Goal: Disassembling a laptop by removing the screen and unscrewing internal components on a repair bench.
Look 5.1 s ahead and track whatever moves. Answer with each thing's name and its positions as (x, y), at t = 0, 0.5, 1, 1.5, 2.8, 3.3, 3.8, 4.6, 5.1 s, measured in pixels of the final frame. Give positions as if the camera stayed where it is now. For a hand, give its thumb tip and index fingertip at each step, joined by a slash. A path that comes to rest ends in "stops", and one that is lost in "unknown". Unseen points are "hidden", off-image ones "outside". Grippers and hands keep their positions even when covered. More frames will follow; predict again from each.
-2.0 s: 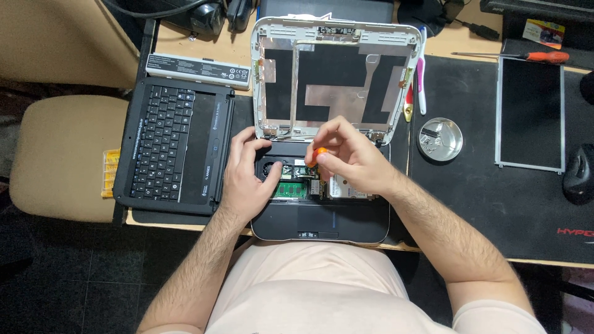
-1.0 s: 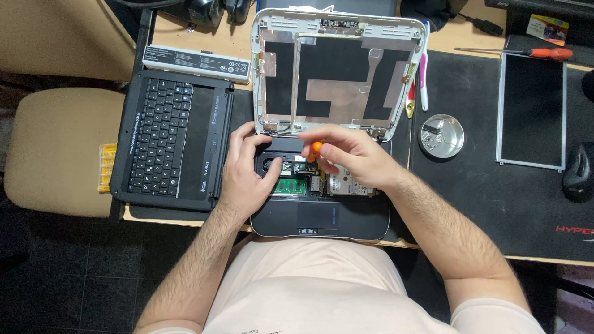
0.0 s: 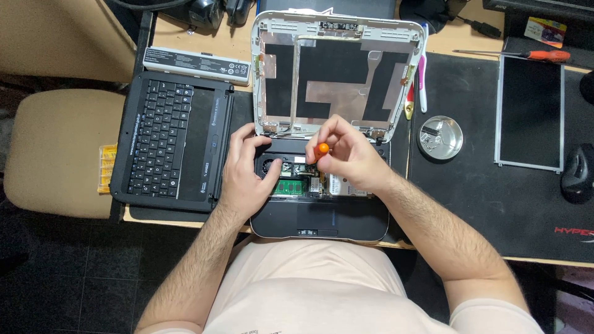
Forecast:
orange-handled screwdriver: (320, 152) (317, 153) (312, 150) (313, 150) (471, 116) (478, 112) (429, 133) (268, 135) (267, 140)
left hand: (276, 161)/(269, 142) (277, 161)/(268, 142) (277, 161)/(270, 142) (277, 161)/(269, 141) (276, 161)/(269, 142) (276, 161)/(268, 142) (253, 161)/(251, 130) (258, 163)/(257, 135) (259, 163)/(257, 135)
right hand: (314, 159)/(311, 141) (314, 150)/(311, 142) (317, 145)/(300, 145) (318, 145)/(301, 130) (473, 108)/(481, 98) (456, 116)/(457, 120) (422, 139)/(404, 143) (268, 144)/(259, 122) (263, 149)/(253, 126)

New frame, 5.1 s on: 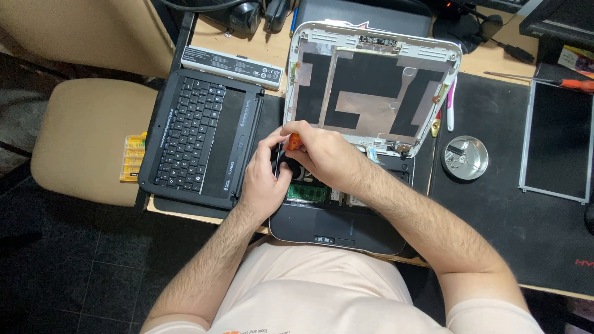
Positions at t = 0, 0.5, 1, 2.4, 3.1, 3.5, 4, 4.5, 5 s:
orange-handled screwdriver: (293, 143) (292, 144) (296, 147) (292, 144) (293, 140) (304, 135) (297, 139) (296, 143) (295, 144)
right hand: (288, 152)/(282, 129) (284, 146)/(270, 133) (282, 157)/(287, 136) (293, 137)/(281, 139) (288, 140)/(280, 131) (305, 132)/(293, 125) (297, 135)/(285, 131) (290, 150)/(288, 137) (295, 141)/(285, 134)

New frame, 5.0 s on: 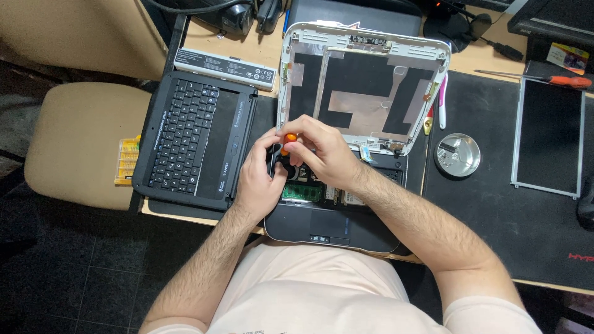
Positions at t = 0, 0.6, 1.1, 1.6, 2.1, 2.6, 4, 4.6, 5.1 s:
orange-handled screwdriver: (289, 144) (286, 143) (290, 141) (292, 137) (294, 135) (498, 144) (472, 153) (451, 157) (423, 193)
left hand: (279, 165)/(280, 138) (277, 165)/(278, 141) (278, 165)/(280, 139) (277, 165)/(279, 139) (277, 165)/(279, 138) (277, 162)/(281, 138) (267, 164)/(261, 163) (274, 158)/(260, 148) (274, 155)/(267, 143)
right hand: (289, 141)/(279, 134) (291, 136)/(271, 133) (280, 149)/(273, 127) (285, 142)/(280, 126) (290, 138)/(284, 121) (474, 140)/(489, 136) (468, 153)/(451, 149) (436, 158)/(428, 159) (405, 201)/(444, 172)

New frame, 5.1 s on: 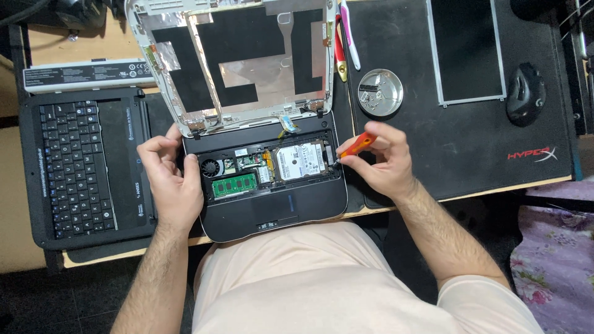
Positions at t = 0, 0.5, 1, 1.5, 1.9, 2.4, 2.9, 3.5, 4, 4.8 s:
orange-handled screwdriver: (356, 146) (349, 152) (345, 156) (351, 166) (352, 160) (355, 160) (349, 160) (350, 154) (363, 141) (387, 100)
left hand: (191, 156)/(174, 146) (193, 158)/(170, 139) (199, 159)/(173, 138) (200, 160)/(174, 139) (201, 159)/(175, 140) (194, 164)/(186, 155) (202, 163)/(197, 160) stops
right hand: (343, 158)/(370, 119) (332, 161)/(350, 136) (330, 161)/(345, 140) (357, 163)/(341, 167) (366, 159)/(348, 138) (361, 166)/(352, 152) (360, 155)/(343, 157) (371, 145)/(339, 132) (378, 134)/(352, 126) (367, 104)/(365, 101)

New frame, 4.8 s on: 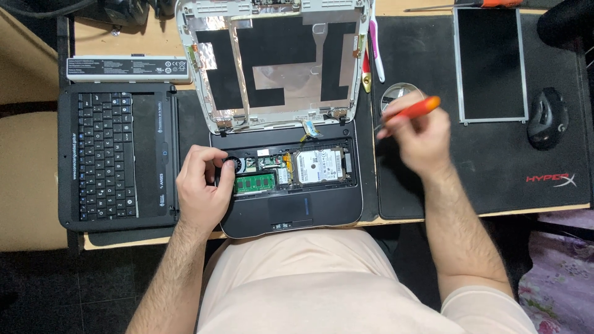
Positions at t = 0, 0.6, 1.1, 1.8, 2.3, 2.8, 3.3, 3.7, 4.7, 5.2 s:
orange-handled screwdriver: (409, 113) (366, 135) (359, 138) (363, 141) (366, 136) (370, 139) (362, 136) (378, 134) (443, 90) (434, 94)
right hand: (389, 115)/(387, 113) (352, 140)/(360, 124) (351, 142)/(352, 126) (371, 137)/(361, 133) (379, 129)/(357, 118) (376, 140)/(369, 127) (378, 126)/(350, 126) (355, 137)/(354, 131) (423, 88)/(425, 87) (424, 89)/(422, 96)

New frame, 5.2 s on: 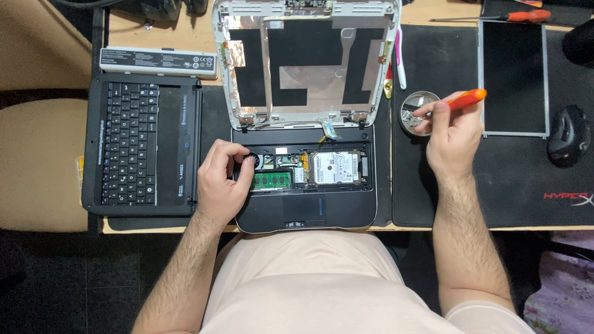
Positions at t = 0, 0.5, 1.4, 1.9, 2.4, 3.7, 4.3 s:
orange-handled screwdriver: (455, 104) (314, 155) (316, 162) (316, 164) (313, 172) (314, 179) (321, 176)
right hand: (445, 98)/(442, 105) (306, 168)/(301, 136) (311, 172)/(309, 144) (310, 173)/(309, 147) (308, 181)/(301, 164) (320, 168)/(299, 179) (315, 185)/(312, 169)

